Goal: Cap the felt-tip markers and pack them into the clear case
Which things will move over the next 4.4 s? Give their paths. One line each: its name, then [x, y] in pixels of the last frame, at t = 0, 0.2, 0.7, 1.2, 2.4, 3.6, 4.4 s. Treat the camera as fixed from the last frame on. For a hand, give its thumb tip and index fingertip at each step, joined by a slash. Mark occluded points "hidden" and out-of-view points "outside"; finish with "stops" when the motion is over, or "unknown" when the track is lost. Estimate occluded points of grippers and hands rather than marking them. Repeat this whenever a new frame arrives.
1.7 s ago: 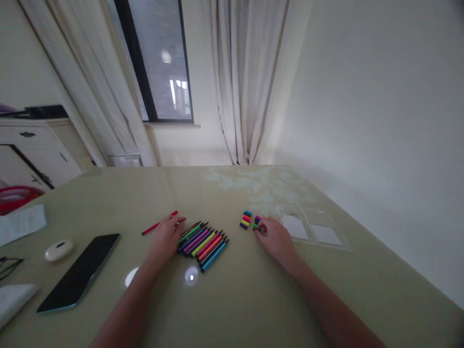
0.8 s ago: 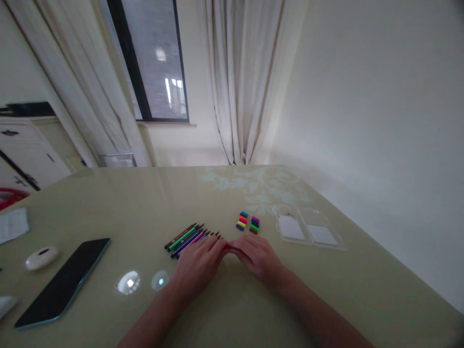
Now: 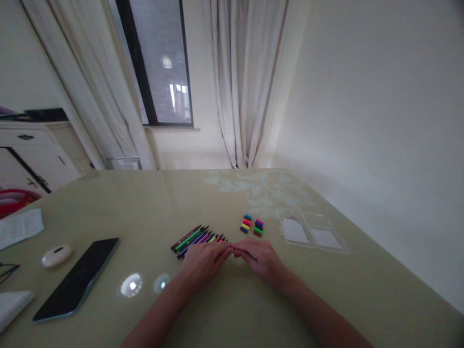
red marker: [223, 250] [223, 249] [224, 251] [181, 224] [177, 241] [173, 227] [173, 227]
light blue marker: [215, 260] [215, 260] [215, 260] [215, 260] [216, 251] [210, 237] [208, 239]
red marker cap: [233, 249] [233, 248] [235, 250] [256, 227] hidden hidden hidden
left hand: [230, 249]/[231, 253] [228, 249]/[230, 246] [229, 252]/[230, 248] [179, 234]/[190, 211] [221, 248]/[204, 226] [207, 229]/[201, 216] [212, 238]/[206, 240]
right hand: [235, 254]/[229, 249] [236, 252]/[229, 247] [237, 251]/[231, 250] [256, 228]/[256, 228] [241, 235]/[244, 215] [253, 208]/[248, 204] [238, 214]/[236, 213]

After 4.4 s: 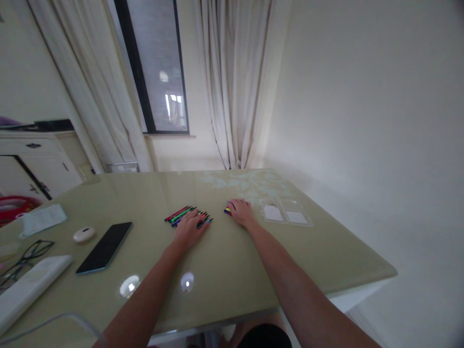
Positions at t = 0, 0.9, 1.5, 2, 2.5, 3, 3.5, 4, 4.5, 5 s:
light blue marker cap: hidden hidden hidden hidden [225, 209] [220, 210] [214, 214] [217, 218] [225, 222] [225, 222]
left hand: [207, 223]/[203, 225] [205, 220]/[206, 219] [206, 222]/[206, 222] [208, 222]/[207, 224] [211, 224]/[211, 222] [210, 225]/[211, 222] [214, 227]/[215, 227] [211, 225]/[214, 226] [200, 224]/[200, 226] [203, 229]/[204, 230]
right hand: [229, 204]/[228, 204] [231, 200]/[233, 205] [234, 201]/[235, 205] [237, 202]/[235, 208] [226, 212]/[225, 208] [221, 217]/[220, 214] [219, 222]/[216, 220] [218, 225]/[217, 224] [226, 221]/[226, 221] [229, 210]/[230, 209]

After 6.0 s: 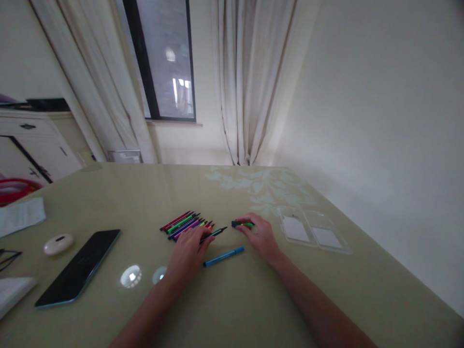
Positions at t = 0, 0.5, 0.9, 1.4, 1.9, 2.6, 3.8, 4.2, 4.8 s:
dark green marker: [212, 235] [215, 236] [215, 238] [218, 245] [223, 252] stops
orange marker: hidden hidden hidden hidden [204, 233] [211, 231] [218, 239] [218, 245] [221, 248]
dark green marker cap: [236, 223] [231, 231] [229, 236] [231, 239] [238, 246] stops
orange marker cap: [241, 219] [241, 219] [241, 219] [241, 219] [241, 219] [243, 219] [231, 237] [232, 241] [236, 244]
left hand: [211, 236]/[210, 236] [213, 239]/[212, 237] [215, 240]/[214, 239] [206, 230]/[209, 235] [201, 237]/[200, 241] [206, 234]/[206, 235] [215, 240]/[216, 241] [197, 230]/[198, 230] [200, 235]/[200, 237]
right hand: [238, 223]/[237, 222] [232, 232]/[229, 230] [232, 236]/[228, 235] [233, 238]/[230, 237] [246, 219]/[241, 219] [243, 220]/[239, 222] [232, 238]/[232, 238] [233, 241]/[228, 241] [234, 232]/[232, 225]

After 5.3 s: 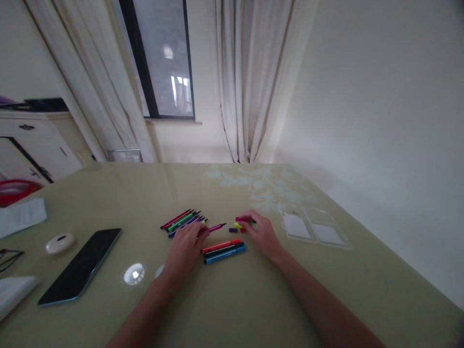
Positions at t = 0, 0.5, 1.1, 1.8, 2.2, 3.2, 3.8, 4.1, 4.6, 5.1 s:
pink marker: [212, 229] [216, 230] [218, 234] [222, 243] stops
yellow marker: [199, 224] [199, 224] [199, 224] [197, 228] [197, 229] [214, 232] [219, 235] [219, 236] [222, 237] [219, 241]
pink marker cap: [240, 218] [234, 225] [231, 231] [237, 238] stops
yellow marker cap: [238, 226] [238, 226] [238, 226] [238, 226] [236, 224] [231, 228] [230, 233] [229, 234] [233, 233] [234, 236]
left hand: [207, 232]/[208, 233] [211, 233]/[211, 234] [215, 237]/[215, 239] [197, 232]/[197, 227] [196, 232]/[196, 230] [210, 234]/[210, 235] [213, 236]/[217, 236] [214, 238]/[218, 237] [220, 244]/[224, 234] [197, 229]/[200, 227]
right hand: [241, 220]/[237, 220] [234, 227]/[230, 226] [233, 231]/[230, 231] [237, 229]/[236, 231] [236, 227]/[234, 229] [232, 230]/[229, 227] [233, 231]/[228, 233] [231, 233]/[228, 233] [245, 220]/[240, 219] [241, 226]/[234, 227]

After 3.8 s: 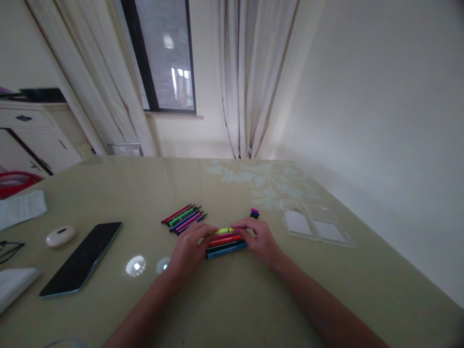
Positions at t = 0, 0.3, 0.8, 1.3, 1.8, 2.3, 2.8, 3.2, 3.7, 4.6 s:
dark purple marker: [192, 223] [192, 223] [192, 223] [197, 221] [200, 224] [212, 225] [214, 225] [216, 226] [222, 227] [219, 232]
left hand: [214, 232]/[218, 232] [215, 233]/[219, 233] [221, 239]/[226, 230] [198, 224]/[201, 223] [195, 227]/[195, 226] [208, 227]/[209, 227] [209, 229]/[211, 228] [210, 229]/[212, 227] [215, 230]/[219, 228] [189, 222]/[188, 221]
right hand: [234, 227]/[230, 229] [233, 229]/[229, 229] [247, 216]/[241, 215] [243, 222]/[235, 223] [239, 223]/[235, 223] [239, 223]/[237, 223] [241, 224]/[237, 226] [237, 223]/[234, 222] [236, 226]/[235, 224] [236, 226]/[231, 228]

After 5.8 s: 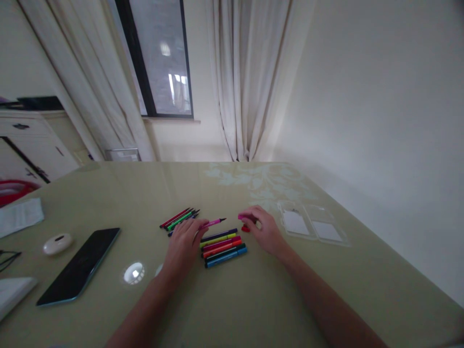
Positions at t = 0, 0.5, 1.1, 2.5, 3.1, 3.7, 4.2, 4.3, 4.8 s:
magenta marker: [211, 223] [219, 229] [220, 237] [220, 243] stops
dark blue marker: [184, 224] [184, 224] [184, 224] [203, 223] [215, 230] [218, 234] [211, 228] [213, 231] [210, 239]
magenta marker cap: [242, 217] [234, 225] [228, 234] [234, 237] stops
dark blue marker cap: [252, 217] [252, 217] [252, 217] [255, 216] [234, 224] [227, 232] [221, 223] [223, 226] [224, 229]
left hand: [206, 227]/[208, 225] [212, 233]/[215, 229] [221, 242]/[223, 239] [204, 226]/[205, 222] [213, 233]/[216, 230] [213, 236]/[218, 234] [204, 229]/[212, 223] [209, 232]/[215, 228] [191, 224]/[194, 220]
right hand: [244, 217]/[239, 216] [235, 225]/[232, 223] [231, 230]/[229, 229] [254, 218]/[250, 217] [236, 225]/[231, 221] [230, 232]/[227, 230] [252, 214]/[249, 214] [253, 218]/[250, 218] [255, 222]/[252, 222]

